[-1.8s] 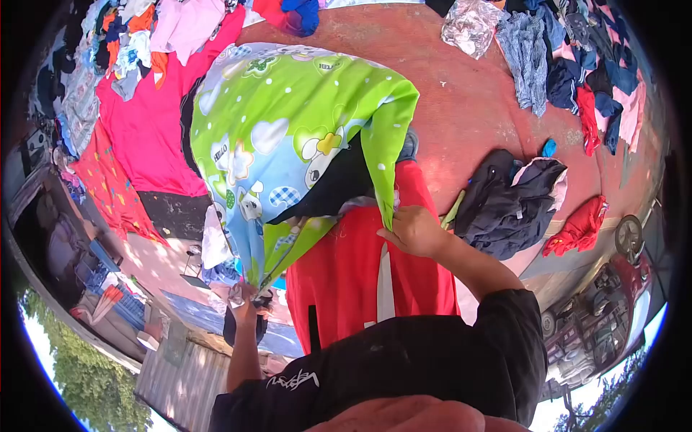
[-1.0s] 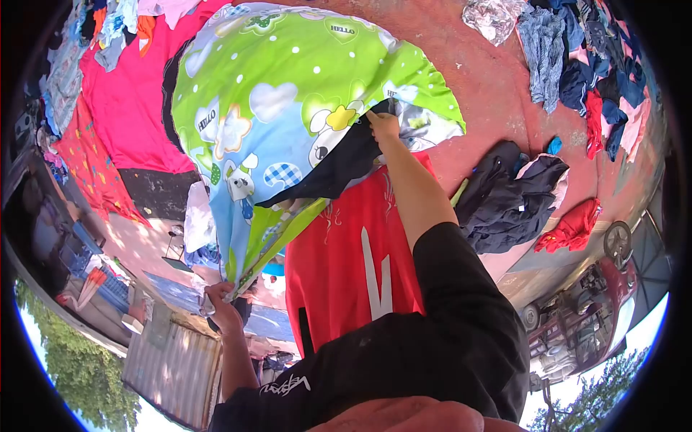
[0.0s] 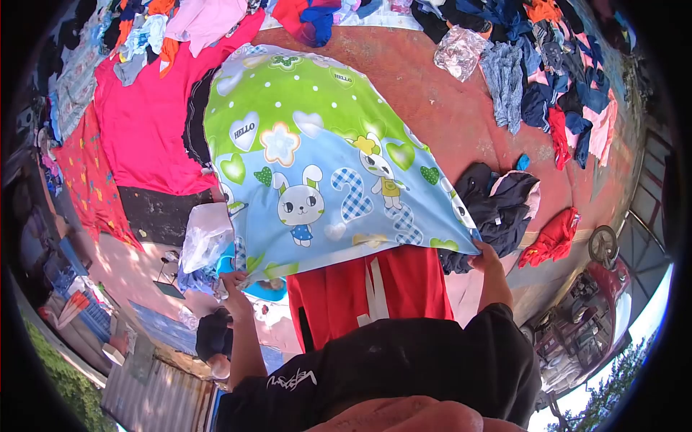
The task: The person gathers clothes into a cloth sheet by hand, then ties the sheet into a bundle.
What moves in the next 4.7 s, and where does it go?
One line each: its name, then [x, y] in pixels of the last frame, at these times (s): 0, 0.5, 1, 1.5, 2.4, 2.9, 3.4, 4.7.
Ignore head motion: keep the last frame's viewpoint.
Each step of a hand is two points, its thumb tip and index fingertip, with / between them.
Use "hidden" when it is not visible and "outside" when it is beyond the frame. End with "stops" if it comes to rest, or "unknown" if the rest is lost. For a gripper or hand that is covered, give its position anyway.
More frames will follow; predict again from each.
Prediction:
green and blue cartoon-print sheet: [319, 167] [345, 263] [349, 308] [265, 183] [257, 156] [269, 151] [256, 171] [234, 236]
left hand: [223, 275]/[233, 285] [194, 295]/[218, 301] [195, 284]/[212, 290] [183, 296]/[195, 287] [200, 298]/[215, 296] [216, 292]/[235, 292] [211, 295]/[225, 297] [243, 265]/[257, 250]
right hand: [473, 238]/[471, 240] [580, 220]/[576, 210] [635, 236]/[632, 222] [421, 186]/[418, 173] [361, 130]/[355, 117] [336, 152]/[340, 150] [494, 129]/[502, 116] [283, 272]/[307, 274]

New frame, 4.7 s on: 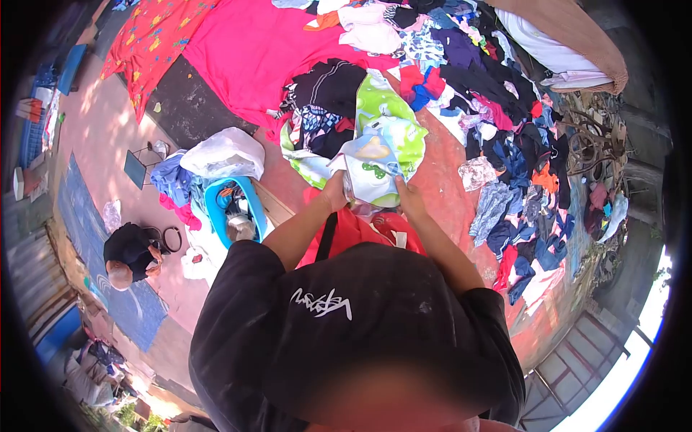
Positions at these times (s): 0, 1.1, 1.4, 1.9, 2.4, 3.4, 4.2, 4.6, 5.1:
green and blue cartoon-print sheet: [373, 146] [342, 147] [340, 135] [372, 112] [410, 110] [427, 210] [400, 270] [389, 324] [353, 292]
left hand: [347, 167]/[362, 167] [308, 173]/[325, 173] [315, 156]/[330, 152] [366, 150]/[361, 137] [422, 162]/[419, 153] [412, 275]/[414, 268] [352, 360]/[367, 356] [337, 415]/[352, 409] [319, 326]/[328, 325]
right hand: [397, 178]/[392, 195] [340, 175]/[346, 172] [325, 173]/[329, 167] [364, 137]/[364, 140] [417, 153]/[411, 151] [454, 218]/[456, 194] [432, 290]/[434, 282] [420, 360]/[422, 350] [387, 267]/[387, 267]

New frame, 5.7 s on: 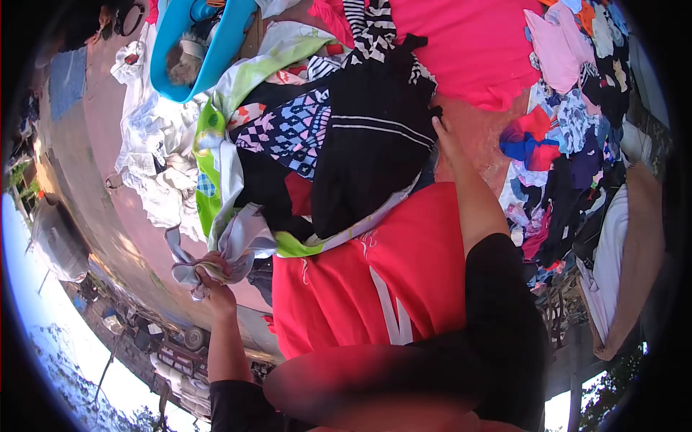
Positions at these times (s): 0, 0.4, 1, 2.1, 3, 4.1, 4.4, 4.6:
green and blue cartoon-print sheet: [238, 205] [205, 218] [192, 210] [228, 163] [235, 184] outside [392, 334] [417, 329]
pile of dark and patterned clothes: [341, 146] [328, 152] [303, 147] [305, 135] [286, 189] [390, 430] [387, 322] [397, 316]
left hand: [197, 268]/[216, 267] [140, 315]/[155, 315] [227, 259]/[243, 266] [294, 170]/[297, 175] [293, 245]/[295, 244] outside [346, 384]/[345, 381] [384, 383]/[383, 371]
right hand: [434, 119]/[441, 118] [406, 112]/[405, 113] [243, 204]/[253, 197] [329, 48]/[330, 48] [333, 204]/[350, 194] [360, 425]/[355, 426] [407, 319]/[410, 306] [421, 318]/[426, 306]

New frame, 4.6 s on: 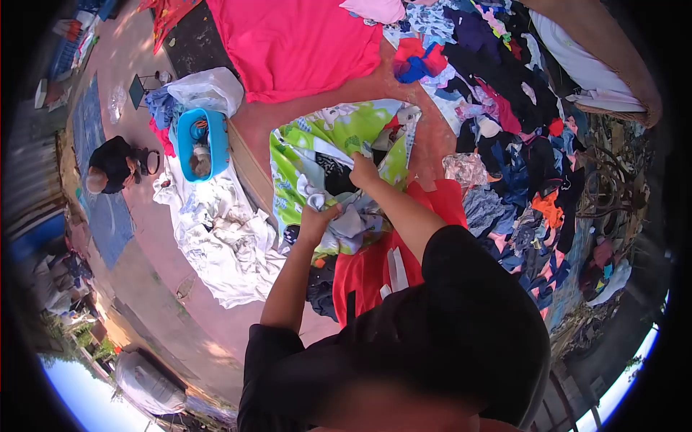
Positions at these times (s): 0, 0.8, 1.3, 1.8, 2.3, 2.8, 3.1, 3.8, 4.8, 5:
green and blue cartoon-print sheet: [330, 157] [334, 137] [361, 138] [333, 168] [282, 256] [266, 255] [282, 248] [295, 256] [312, 157] [323, 152]
pile of dark and patterned clothes: [338, 176] [342, 155] [395, 122] [377, 140] [333, 258] [302, 270] [312, 288] [332, 292] [373, 176] [279, 198]
left hand: [338, 207]/[334, 200] [345, 182]/[334, 172] [359, 172]/[352, 165] [338, 184]/[336, 193] [246, 353]/[252, 355] [243, 327]/[251, 331] [260, 328]/[266, 330] [291, 339]/[298, 345] [289, 239]/[295, 250] [318, 231]/[317, 233]
right hand: [355, 168]/[353, 160] [348, 145]/[344, 138] [364, 153]/[361, 149] [344, 186]/[342, 175] [330, 225]/[315, 212] [291, 262]/[303, 258] [300, 280]/[304, 278] [348, 278]/[349, 277] [446, 165]/[446, 155] [405, 216]/[405, 200]

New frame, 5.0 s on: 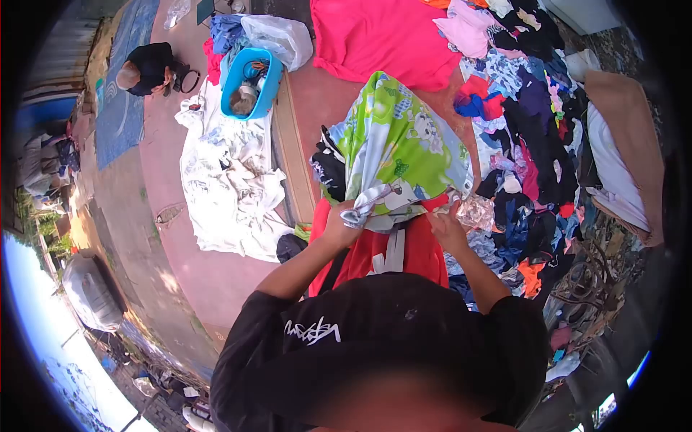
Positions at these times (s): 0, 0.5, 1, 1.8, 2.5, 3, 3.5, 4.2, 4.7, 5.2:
green and blue cartoon-print sheet: [395, 146] [352, 148] [375, 166] [406, 189] [409, 181] [405, 164] [412, 165] [416, 169] [414, 171] [409, 146]
pile of dark and patterned clothes: [330, 167] [292, 172] [381, 209] [399, 220] [411, 215] [422, 200] [428, 202] [434, 203] [431, 198] [392, 159]
left hand: [371, 212]/[365, 213] [324, 217]/[323, 209] [330, 221]/[328, 209] [367, 214]/[360, 195] [373, 193]/[381, 185] [391, 186]/[385, 183] [394, 153]/[390, 156] [390, 151]/[390, 158] [397, 140]/[400, 140] [404, 119]/[414, 110]
right hand: [433, 229]/[438, 216] [316, 216]/[325, 208] [313, 210]/[322, 194] [374, 221]/[376, 213] [381, 238]/[390, 213] [364, 206]/[366, 198] [390, 216]/[401, 195] [383, 198]/[389, 198] [367, 203]/[373, 199] [335, 180]/[337, 173]

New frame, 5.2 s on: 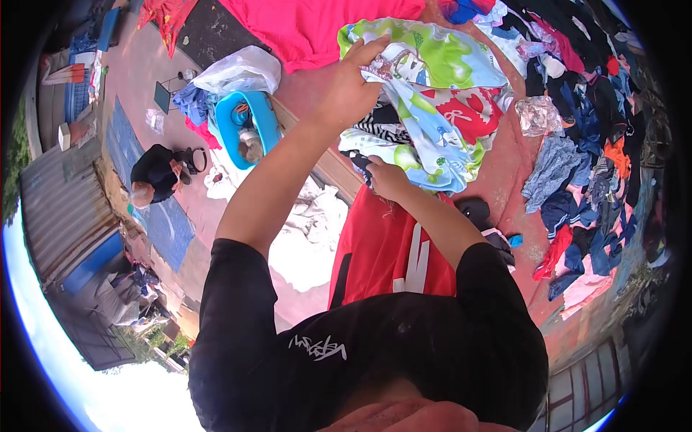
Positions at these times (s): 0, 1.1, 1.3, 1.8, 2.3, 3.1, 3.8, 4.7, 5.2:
green and blue cartoon-print sheet: [422, 97] [437, 83] [437, 79] [459, 84] [522, 184] [512, 202] [515, 163] hidden [509, 157]
pile of dark and patterned clothes: [416, 121] [466, 96] [463, 91] [488, 90] [573, 217] [449, 266] [558, 186] [581, 194] [599, 203]
left hand: [389, 67]/[393, 47] [383, 57]/[386, 62] [387, 69]/[397, 75] [400, 83]/[405, 94] [480, 225]/[483, 218] [511, 218]/[501, 184] [480, 193]/[486, 190] unknown
right hand: [374, 178]/[371, 169] [468, 106]/[478, 109] [465, 81]/[479, 85] [523, 123]/[519, 114] [480, 268]/[468, 270] [554, 203]/[550, 203] [447, 220]/[491, 164] [555, 345]/[585, 288] [441, 212]/[448, 197]

